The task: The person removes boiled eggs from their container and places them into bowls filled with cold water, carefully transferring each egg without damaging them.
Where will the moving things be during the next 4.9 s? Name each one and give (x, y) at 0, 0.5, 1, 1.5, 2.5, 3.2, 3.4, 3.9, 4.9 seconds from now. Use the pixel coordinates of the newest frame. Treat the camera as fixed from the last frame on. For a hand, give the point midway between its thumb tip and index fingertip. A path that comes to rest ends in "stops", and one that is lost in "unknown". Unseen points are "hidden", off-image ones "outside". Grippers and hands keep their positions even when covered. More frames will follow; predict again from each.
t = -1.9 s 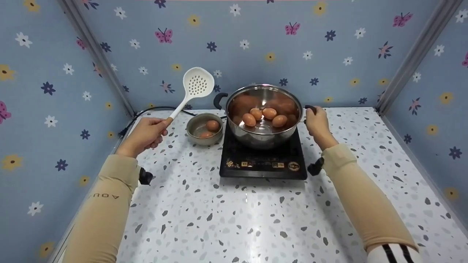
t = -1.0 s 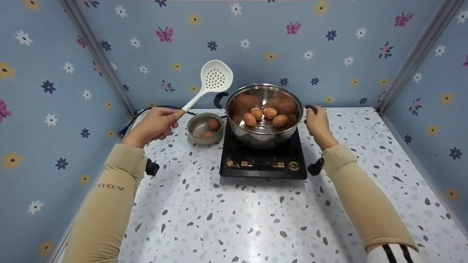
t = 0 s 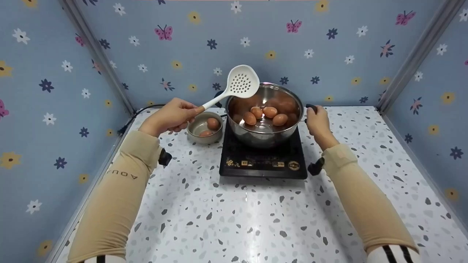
white slotted spoon with wooden handle: (228, 92) (240, 99) (246, 103) (251, 107) (252, 113) (257, 121) (257, 121) (263, 124) (255, 112)
brown egg: (280, 120) (280, 120) (280, 120) (280, 120) (280, 120) (286, 123) (286, 124) (289, 122) (269, 106)
left hand: (197, 111) (207, 114) (215, 116) (220, 117) (225, 120) (228, 122) (229, 122) (234, 125) (222, 120)

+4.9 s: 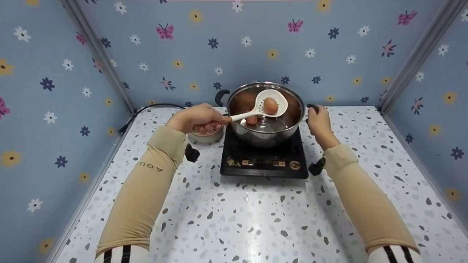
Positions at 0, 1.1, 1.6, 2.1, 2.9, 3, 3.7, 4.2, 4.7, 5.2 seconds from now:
white slotted spoon with wooden handle: (256, 112) (223, 100) (207, 97) (192, 100) (188, 117) (189, 118) (194, 129) (195, 129) (192, 127) (191, 127)
brown egg: (271, 106) (235, 92) (216, 89) (201, 90) (198, 109) (198, 110) (203, 121) (207, 121) (208, 119) (212, 123)
left hand: (223, 120) (192, 114) (179, 110) (165, 114) (164, 134) (166, 136) (173, 148) (174, 149) (172, 147) (172, 146)

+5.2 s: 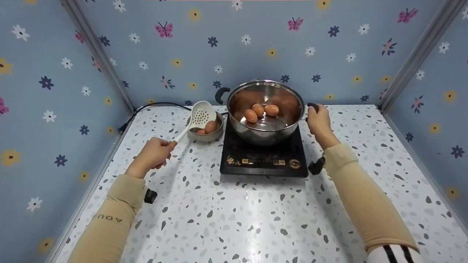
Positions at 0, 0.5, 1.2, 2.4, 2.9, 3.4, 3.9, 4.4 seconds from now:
white slotted spoon with wooden handle: (191, 126) (189, 125) (183, 107) (219, 85) (233, 88) (243, 95) (249, 99) (249, 97)
left hand: (171, 145) (169, 144) (164, 128) (193, 106) (206, 107) (217, 109) (224, 109) (224, 108)

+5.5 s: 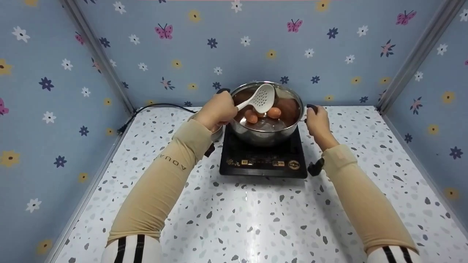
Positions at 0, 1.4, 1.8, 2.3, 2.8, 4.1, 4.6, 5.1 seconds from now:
white slotted spoon with wooden handle: (251, 101) (261, 126) (263, 124) (261, 121) (256, 115) (230, 98) (212, 95) (196, 97)
brown egg: (274, 113) (282, 130) (286, 124) (286, 121) (280, 109) (252, 86) (233, 81) (216, 83)
left hand: (228, 108) (228, 123) (227, 121) (225, 122) (224, 122) (202, 112) (186, 111) (170, 114)

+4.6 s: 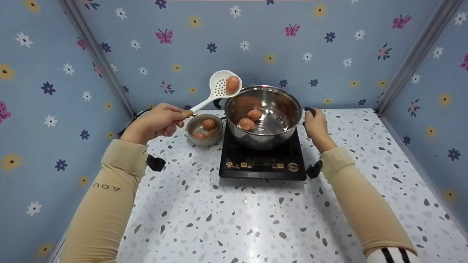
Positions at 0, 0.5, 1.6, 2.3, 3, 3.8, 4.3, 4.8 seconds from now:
white slotted spoon with wooden handle: (211, 98) (196, 100) (183, 124) (183, 133) (182, 129) (179, 125) (175, 120) (177, 102)
brown egg: (233, 85) (215, 86) (200, 111) (202, 122) (202, 124) (205, 128) stops
left hand: (186, 114) (170, 117) (160, 140) (161, 147) (161, 142) (159, 139) (154, 136) (156, 120)

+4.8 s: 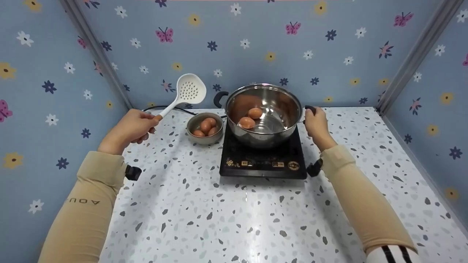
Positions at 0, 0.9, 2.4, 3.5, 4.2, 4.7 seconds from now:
white slotted spoon with wooden handle: (178, 100) (216, 92) (230, 104) (242, 117) (257, 126) (259, 126)
brown egg: (247, 123) (247, 123) (247, 123) (262, 131) (280, 131) (284, 127)
left hand: (156, 119) (188, 107) (207, 114) (210, 115) (221, 120) (225, 123)

